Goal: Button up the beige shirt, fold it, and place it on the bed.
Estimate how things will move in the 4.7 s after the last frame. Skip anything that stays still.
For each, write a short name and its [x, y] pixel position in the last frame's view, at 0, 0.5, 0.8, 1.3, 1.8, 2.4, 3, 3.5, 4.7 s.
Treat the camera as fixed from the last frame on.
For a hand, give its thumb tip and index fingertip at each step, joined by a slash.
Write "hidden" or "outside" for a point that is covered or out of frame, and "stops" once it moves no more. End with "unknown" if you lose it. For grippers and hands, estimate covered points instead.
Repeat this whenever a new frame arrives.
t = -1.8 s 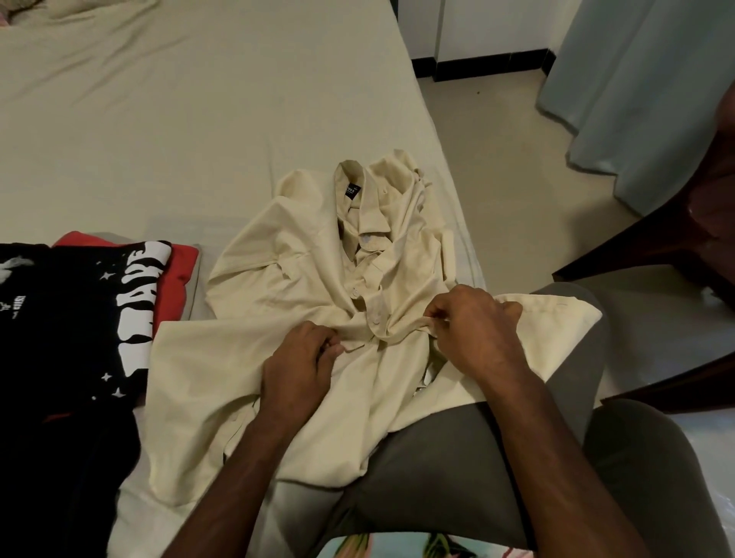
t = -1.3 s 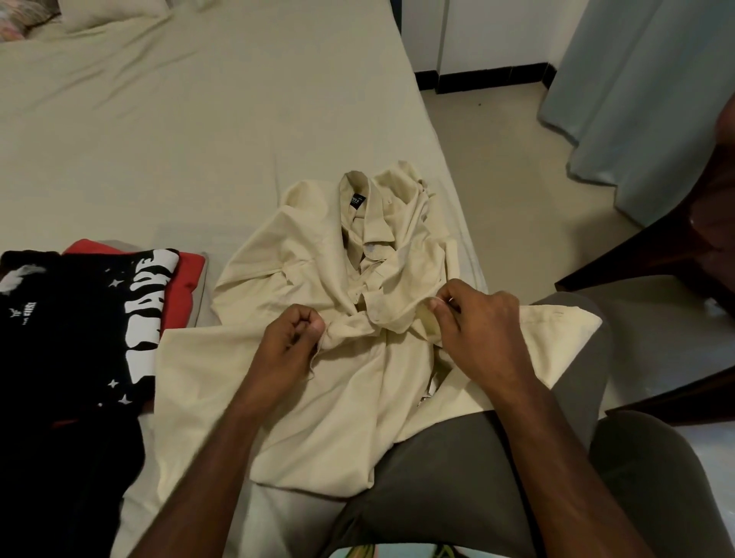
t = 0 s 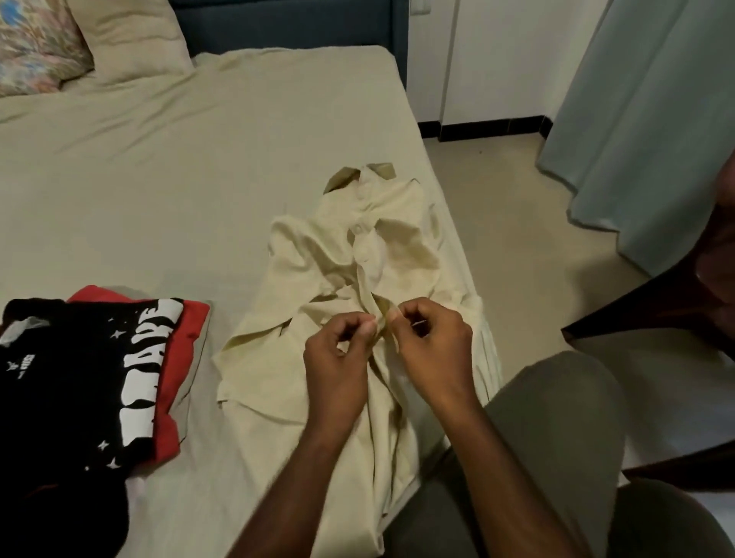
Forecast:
beige button-up shirt: [362, 308] [370, 314] [371, 314] [373, 315] [372, 313] [376, 316] [372, 324] [367, 324] [364, 328]
left hand: [369, 323]/[374, 322] [375, 328]/[380, 327] [374, 326]/[380, 329] [372, 327]/[384, 332] [372, 327]/[389, 330] [360, 329]/[376, 315] [361, 329]/[344, 307] [341, 274]/[342, 300] [363, 367]/[357, 361]
right hand: [394, 311]/[391, 320] [386, 328]/[390, 336] [385, 328]/[389, 337] [386, 334]/[382, 332] [386, 330]/[385, 330] [379, 346]/[392, 344] [424, 319]/[424, 328] [429, 317]/[426, 320] [421, 334]/[416, 332]

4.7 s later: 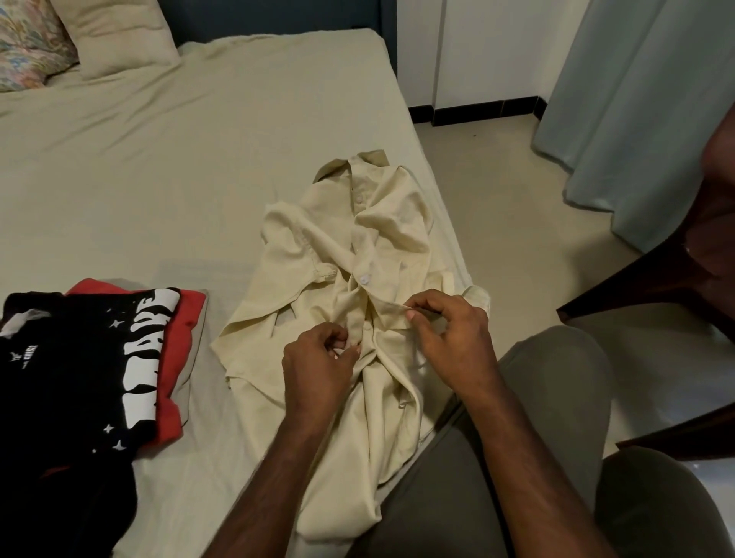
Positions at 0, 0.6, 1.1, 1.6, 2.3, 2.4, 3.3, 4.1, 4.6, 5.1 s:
beige button-up shirt: [356, 308] [363, 309] [364, 297] [368, 299] [368, 297] [366, 299] [364, 299] [359, 304] [359, 312] [357, 318]
left hand: [357, 346]/[350, 341] [349, 293]/[349, 304] [372, 310]/[378, 309] [372, 316]/[376, 316] [372, 314]/[378, 317] [372, 319]/[381, 323] [370, 316]/[389, 324] [386, 329]/[363, 340] [375, 342]/[361, 365] [307, 294]/[310, 310]
right hand: [411, 312]/[407, 310] [412, 309]/[409, 311] [395, 317]/[396, 302] [391, 307]/[388, 316] [398, 317]/[383, 311] [394, 321]/[383, 313] [380, 314]/[378, 313] [395, 318]/[394, 319] [404, 309]/[405, 311] [420, 314]/[418, 311]

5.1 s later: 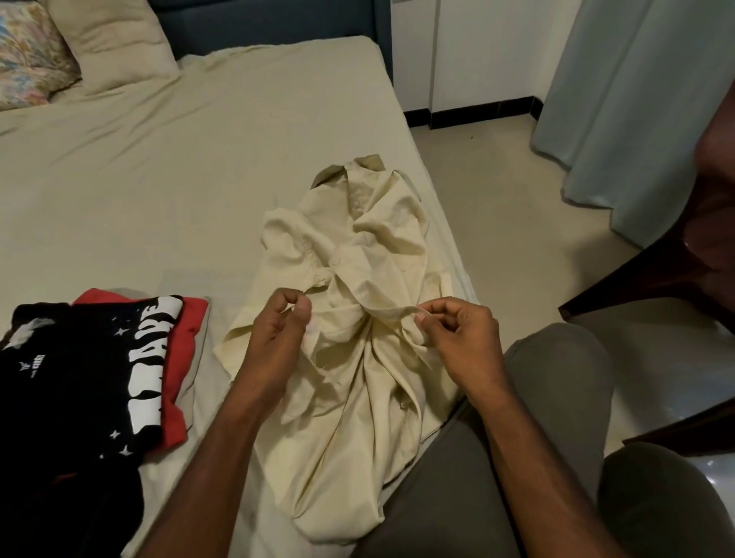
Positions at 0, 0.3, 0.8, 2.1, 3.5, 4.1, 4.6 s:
beige button-up shirt: [356, 320] [356, 324] [351, 328] [360, 312] [365, 311] stops
left hand: [307, 297]/[310, 313] [333, 356]/[330, 357] [322, 332]/[327, 327] [369, 330]/[379, 337] [378, 326]/[382, 345] [381, 323]/[382, 332] [385, 328]/[389, 335]
right hand: [419, 314]/[417, 312] [422, 309]/[435, 332] [411, 325]/[411, 332] [377, 330]/[385, 338] [393, 330]/[383, 343] [393, 332]/[390, 332] [394, 326]/[393, 332]

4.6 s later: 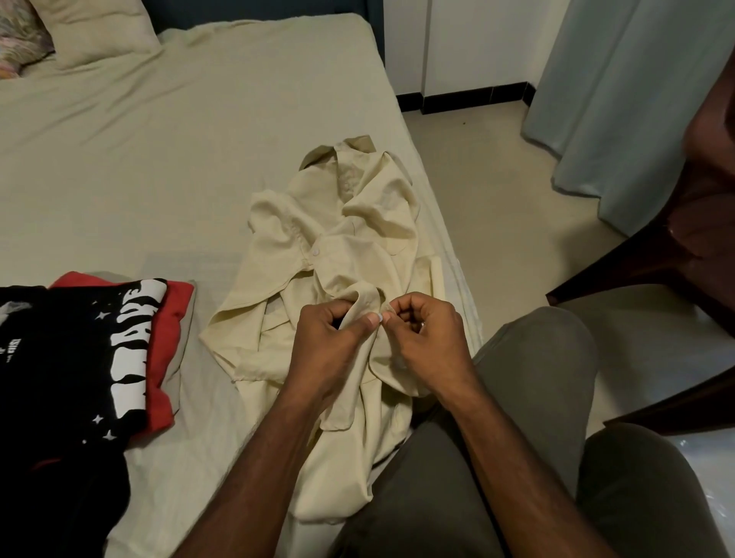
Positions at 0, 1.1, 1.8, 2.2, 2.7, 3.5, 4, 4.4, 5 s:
beige button-up shirt: [356, 292] [352, 293] [355, 303] [350, 304] [340, 295] [354, 331] [361, 334] [354, 333] [345, 284]
left hand: [375, 310]/[378, 318] [374, 317]/[379, 333] [342, 304]/[355, 312] [358, 331]/[357, 329] [380, 347]/[389, 340] [378, 246]/[370, 251] [390, 269]/[370, 275] [320, 231]/[338, 213] [285, 73]/[255, 10]
right hand: [384, 309]/[383, 315] [375, 325]/[377, 321] [373, 335]/[376, 321] [381, 314]/[386, 319] [385, 286]/[381, 289] [375, 304]/[386, 337] [434, 259]/[428, 216] [401, 235]/[378, 179] [404, 128]/[401, 146]

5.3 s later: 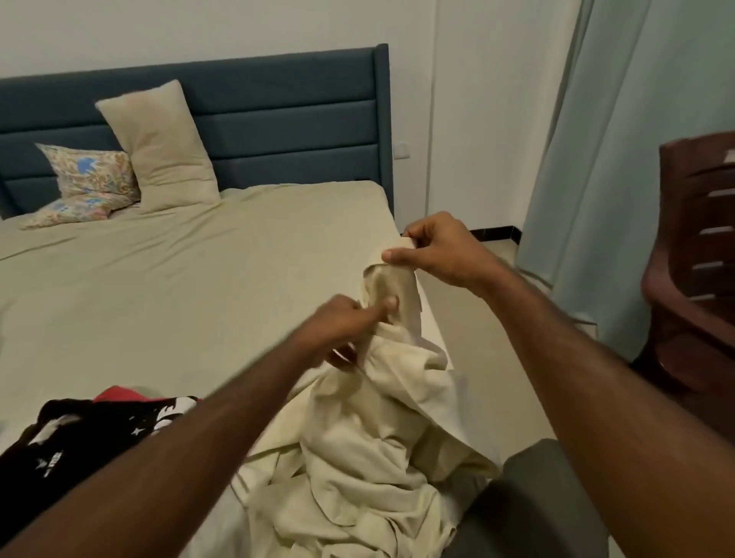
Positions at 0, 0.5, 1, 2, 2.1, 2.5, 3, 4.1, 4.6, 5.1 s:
beige button-up shirt: [362, 437] [349, 360] [320, 205] [406, 175] [406, 189] [374, 170] [361, 172] [278, 306] [343, 397] [347, 394]
left hand: [396, 302]/[375, 330] [324, 189]/[338, 175] outside outside outside outside outside [40, 13]/[64, 57] [256, 290]/[248, 303] [277, 297]/[269, 306]
right hand: [379, 254]/[397, 262] [417, 225]/[423, 217] [426, 28]/outside outside outside outside outside outside [419, 285]/[408, 269] [398, 292]/[401, 291]

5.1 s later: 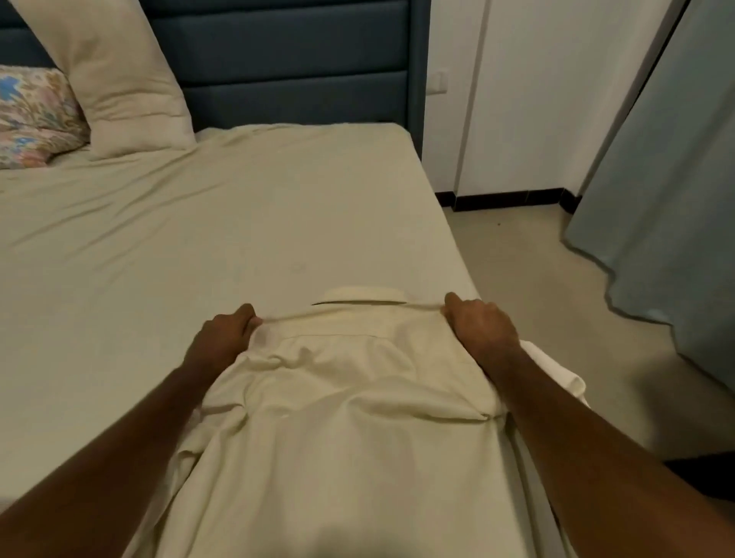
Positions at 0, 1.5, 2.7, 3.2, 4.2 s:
beige button-up shirt: [367, 489] [354, 505] outside outside outside
left hand: [258, 314]/[246, 328] [208, 360]/[182, 346] outside outside outside
right hand: [450, 312]/[453, 309] [522, 359]/[539, 339] outside outside outside

